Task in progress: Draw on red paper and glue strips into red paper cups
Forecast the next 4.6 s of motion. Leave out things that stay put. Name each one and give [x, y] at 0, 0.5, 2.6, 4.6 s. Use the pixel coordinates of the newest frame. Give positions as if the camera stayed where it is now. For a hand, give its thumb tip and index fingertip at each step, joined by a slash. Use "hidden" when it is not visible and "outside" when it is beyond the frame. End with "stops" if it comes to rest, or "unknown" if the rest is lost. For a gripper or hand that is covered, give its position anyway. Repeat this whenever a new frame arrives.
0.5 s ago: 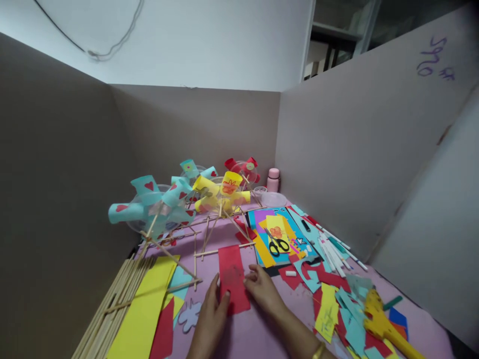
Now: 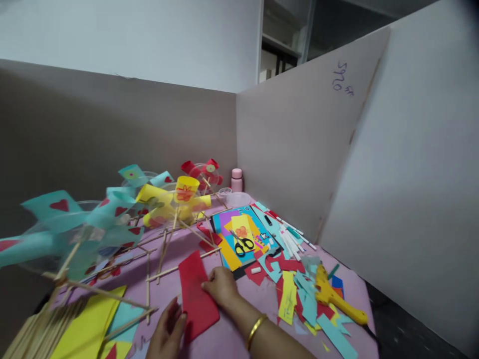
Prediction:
red paper strip: [198, 294] [212, 279] [198, 301] [198, 301]
red paper strip: hidden [193, 304] outside outside
right hand: [205, 286]/[206, 284] [218, 272]/[218, 290] [227, 345]/[216, 344] [223, 355]/outside

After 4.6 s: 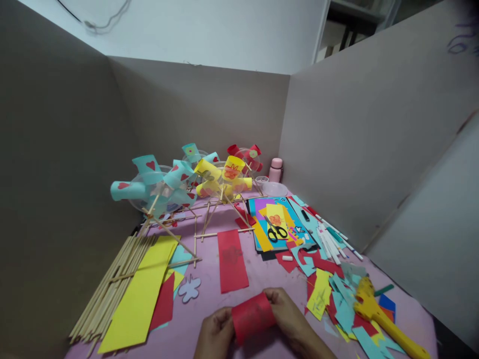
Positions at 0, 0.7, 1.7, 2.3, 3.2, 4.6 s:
red paper strip: [252, 318] [255, 323] [249, 299] [248, 295] [247, 297] [253, 306]
left hand: [242, 314]/[245, 324] [234, 344]/[243, 320] [241, 306]/[244, 309] [240, 302]/[242, 308] [240, 302]/[240, 298] [242, 306]/[245, 309]
right hand: [251, 305]/[257, 314] [267, 285]/[267, 305] [259, 290]/[260, 307] [263, 283]/[267, 302] [260, 289]/[256, 292] [265, 281]/[266, 294]

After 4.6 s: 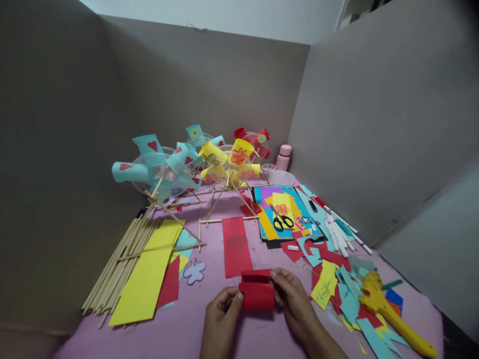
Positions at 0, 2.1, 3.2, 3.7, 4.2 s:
red paper strip: [257, 293] [257, 297] [268, 293] stops
yellow hot glue gun: [382, 303] hidden [405, 300] outside [385, 330]
left hand: [246, 292]/[248, 294] [236, 278]/[231, 271] [352, 261]/[344, 254] [347, 261]/[344, 257] [217, 280]/[215, 274]

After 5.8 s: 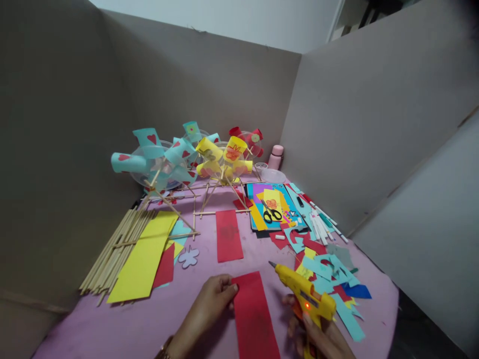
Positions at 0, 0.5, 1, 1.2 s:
red paper strip: [254, 317] [260, 341] stops
yellow hot glue gun: hidden [284, 317] [271, 317] [271, 315]
left hand: [241, 283]/[237, 296] [241, 314]/[241, 290] [251, 339]/[254, 321] [248, 338]/[253, 322]

